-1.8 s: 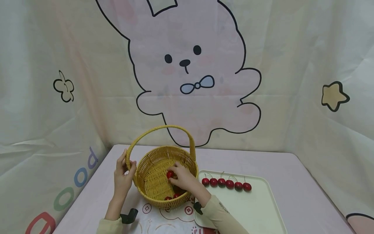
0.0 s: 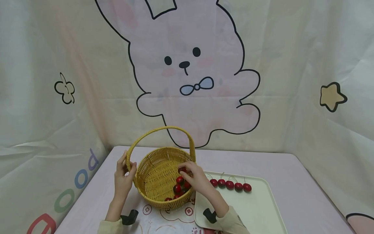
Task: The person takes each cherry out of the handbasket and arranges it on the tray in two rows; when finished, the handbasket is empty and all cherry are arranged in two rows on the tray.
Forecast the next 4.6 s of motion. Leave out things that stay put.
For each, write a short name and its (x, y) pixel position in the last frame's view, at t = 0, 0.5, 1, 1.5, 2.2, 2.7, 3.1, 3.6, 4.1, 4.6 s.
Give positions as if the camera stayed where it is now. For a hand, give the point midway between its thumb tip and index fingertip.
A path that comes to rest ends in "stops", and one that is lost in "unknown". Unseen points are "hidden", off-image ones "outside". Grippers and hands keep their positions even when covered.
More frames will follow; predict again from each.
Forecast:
red cherry: (182, 171) (194, 168) (206, 171) (221, 175) (242, 178) (253, 180) (255, 185) (255, 188) stops
right hand: (181, 172) (195, 169) (208, 173) (224, 177) (246, 180) (256, 182) (258, 187) (259, 192) stops

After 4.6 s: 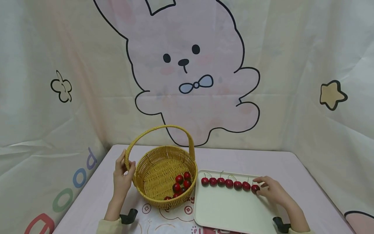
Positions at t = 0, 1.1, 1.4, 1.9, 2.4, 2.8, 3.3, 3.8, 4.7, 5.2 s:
right hand: (259, 189) (248, 185) (242, 185) (223, 182) (200, 179) (187, 181) (178, 184) (175, 186) (172, 188) (171, 188)

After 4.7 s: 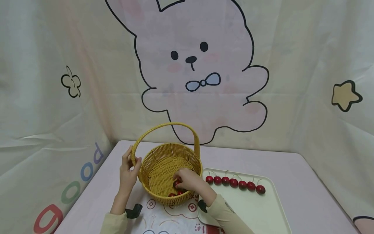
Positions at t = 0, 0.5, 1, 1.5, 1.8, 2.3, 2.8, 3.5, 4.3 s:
dark red cherry: (178, 185) (177, 184) (175, 181) (173, 180) (175, 178) (182, 178) (192, 177) (205, 177) (211, 187)
right hand: (177, 185) (175, 185) (173, 181) (172, 181) (174, 181) (179, 180) (191, 178) (205, 180) (212, 190)

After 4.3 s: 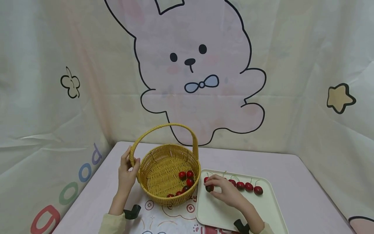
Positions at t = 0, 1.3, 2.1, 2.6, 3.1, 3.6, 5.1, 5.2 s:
dark red cherry: (209, 188) (207, 196) stops
red cherry: (171, 196) (171, 196) (171, 196) (171, 196) (171, 196) (171, 196) (166, 183) (167, 181)
right hand: (210, 191) (210, 198) (206, 188) (189, 185) (173, 190) (169, 194) (166, 183) (166, 182)

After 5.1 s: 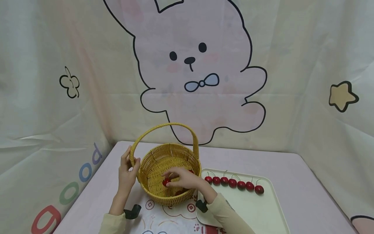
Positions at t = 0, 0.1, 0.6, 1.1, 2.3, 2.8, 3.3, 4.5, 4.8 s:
red cherry: (167, 183) (167, 181) (172, 178) (182, 177) (209, 180) (215, 184) (217, 191) (218, 199) (218, 198)
right hand: (166, 183) (166, 181) (171, 178) (181, 179) (210, 181) (216, 186) (219, 193) (220, 202) (219, 201)

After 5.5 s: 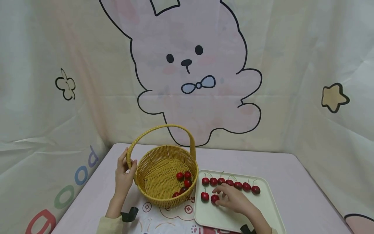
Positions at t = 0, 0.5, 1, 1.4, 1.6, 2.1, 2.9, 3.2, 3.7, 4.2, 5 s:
red cherry: (176, 194) (176, 194) (176, 194) (176, 194) (176, 194) (176, 195) (173, 193) (172, 188) (175, 180) (183, 178) (206, 183)
right hand: (217, 200) (212, 191) (193, 186) (181, 186) (179, 188) (177, 195) (174, 193) (173, 189) (174, 182) (182, 183) (206, 186)

